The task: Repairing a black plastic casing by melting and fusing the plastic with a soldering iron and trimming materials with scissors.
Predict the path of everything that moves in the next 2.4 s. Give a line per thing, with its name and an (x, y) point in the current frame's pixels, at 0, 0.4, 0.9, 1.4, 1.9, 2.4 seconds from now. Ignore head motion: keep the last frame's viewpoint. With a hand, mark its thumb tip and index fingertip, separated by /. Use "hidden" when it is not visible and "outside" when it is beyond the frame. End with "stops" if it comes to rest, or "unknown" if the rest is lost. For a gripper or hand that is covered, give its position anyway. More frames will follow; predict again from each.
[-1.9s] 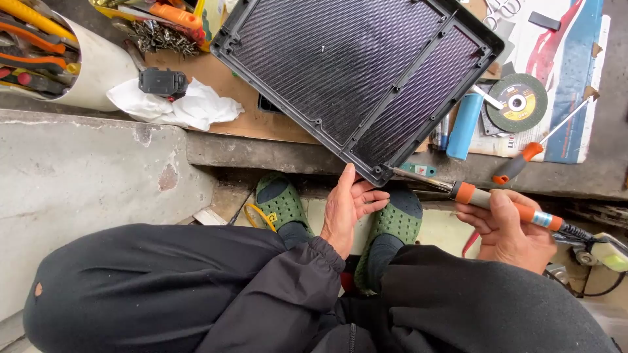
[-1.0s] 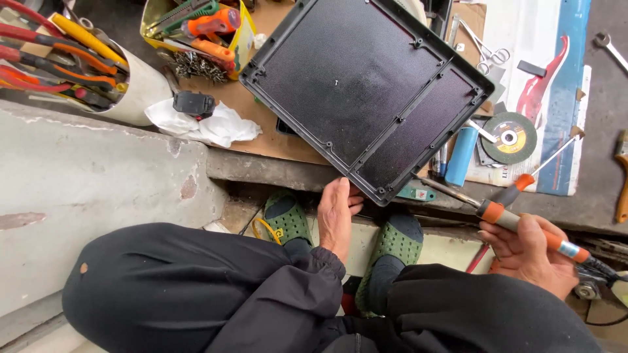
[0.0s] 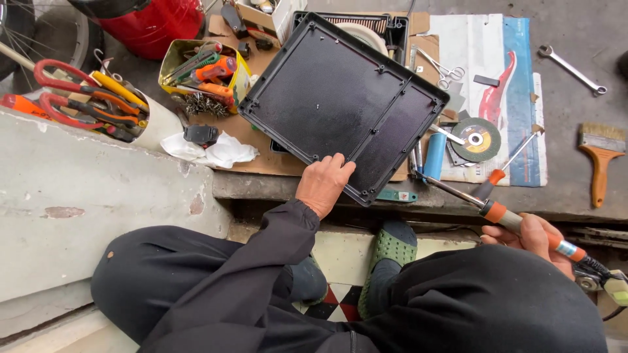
orange and grey soldering iron: (504, 218) (502, 219) (501, 218) (509, 216) (518, 219) (517, 215)
left hand: (331, 167)/(344, 171) (334, 174)/(344, 179) (330, 164)/(339, 172) (314, 166)/(319, 181) (351, 205)/(341, 178) (359, 216)/(348, 181)
right hand: (530, 221)/(525, 215) (527, 223)/(521, 218) (526, 221)/(518, 218) (535, 220)/(519, 222) (546, 224)/(536, 227) (545, 226)/(534, 223)

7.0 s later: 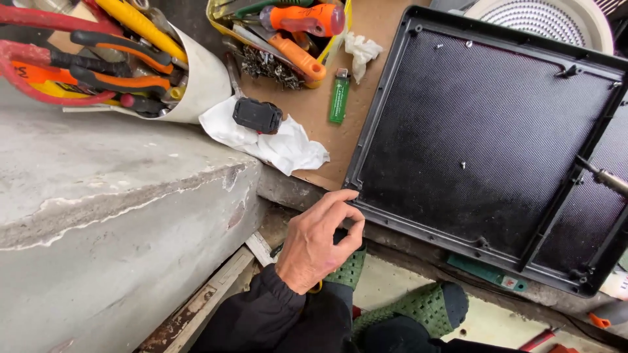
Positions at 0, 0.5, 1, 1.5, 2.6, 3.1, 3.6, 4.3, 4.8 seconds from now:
left hand: (359, 222)/(357, 222) (357, 218)/(358, 223) (356, 216)/(355, 222) (392, 159)/(393, 160) unknown

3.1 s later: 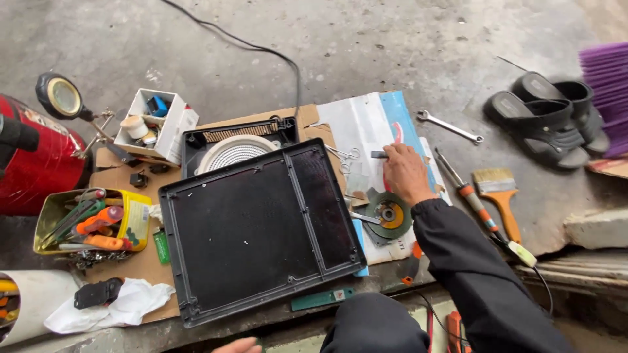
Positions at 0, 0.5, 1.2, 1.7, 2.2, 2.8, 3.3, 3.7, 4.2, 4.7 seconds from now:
small black plastic strip: (379, 154) (373, 159) (329, 296) (340, 300) (354, 304) (351, 313) (364, 309) (373, 312) (374, 308) (369, 312)
right hand: (387, 162)/(385, 151) (379, 168)/(375, 166) (344, 309)/(341, 304) (366, 300)/(356, 289) (371, 300)/(366, 300) (357, 318)/(354, 317) (376, 311)/(363, 306) (383, 312)/(378, 303) (385, 309)/(384, 299) (382, 312)/(383, 296)

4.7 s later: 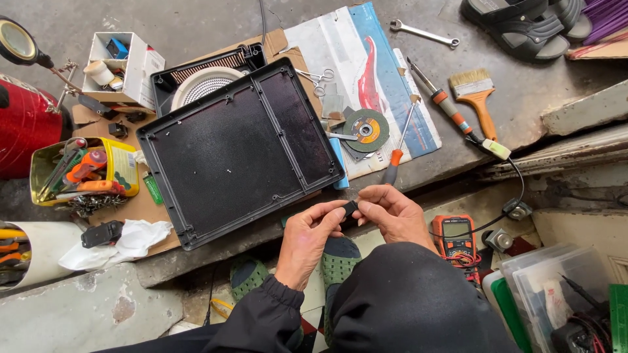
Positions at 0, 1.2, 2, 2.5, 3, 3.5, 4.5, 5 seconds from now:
red-handled scissors: hidden hidden outside outside outside outside (234, 240) (289, 215)
small black plastic strip: (349, 208) (344, 210) (261, 204) (207, 215) hidden hidden hidden hidden
left hand: (343, 209)/(343, 201) (340, 206)/(339, 211) (256, 202)/(260, 208) (208, 213)/(211, 206) unknown
right hand: (360, 205)/(362, 194) (349, 206)/(345, 203) (330, 178)/(327, 176) (63, 210)/(87, 205) outside outside (247, 286)/(249, 294) (286, 238)/(288, 243)

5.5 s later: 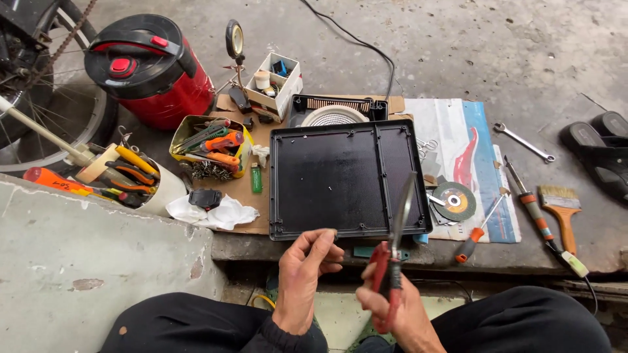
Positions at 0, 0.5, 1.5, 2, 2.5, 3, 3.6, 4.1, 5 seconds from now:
red-handled scissors: (394, 257) (379, 267) (375, 263) (373, 263) (372, 266) (368, 265) (370, 265) (363, 277) (397, 276)
small black plastic strip: (335, 236) (348, 211) (348, 227) (352, 230) (349, 229) (347, 226) (349, 227) (338, 232) (343, 208)
left hand: (329, 234)/(336, 238) (344, 215)/(347, 207) (349, 225)/(350, 224) (349, 229)/(353, 226) (346, 227)/(349, 225) (344, 228)/(346, 223) (345, 231)/(346, 224) (332, 219)/(347, 211) (348, 192)/(353, 183)
right hand: (358, 292)/(362, 277) (365, 294)/(374, 262) (362, 289)/(383, 288) (360, 290)/(383, 290) (359, 290)/(385, 293) (358, 290)/(378, 289) (357, 289)/(383, 292) (351, 296)/(377, 301) (383, 298)/(399, 308)

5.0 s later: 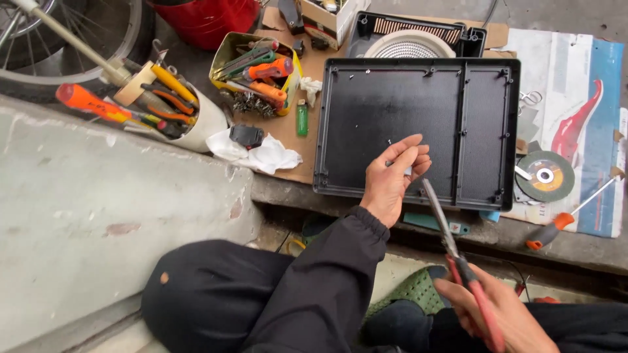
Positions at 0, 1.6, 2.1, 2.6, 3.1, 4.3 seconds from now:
orange and grey soldering iron: outside outside (560, 186) (460, 175) (401, 172) (396, 169)
red-handled scissors: (455, 257) (594, 241) hidden hidden hidden hidden
small black plastic strip: (400, 168) hidden (420, 142) stops
left hand: (413, 150)/(418, 139) (311, 161)/(309, 145) (304, 173)/(303, 163) (308, 191)/(309, 187) (310, 188)/(312, 183) (317, 188)/(318, 179)
right hand: (435, 278)/(452, 292) (612, 226)/(611, 253) unknown

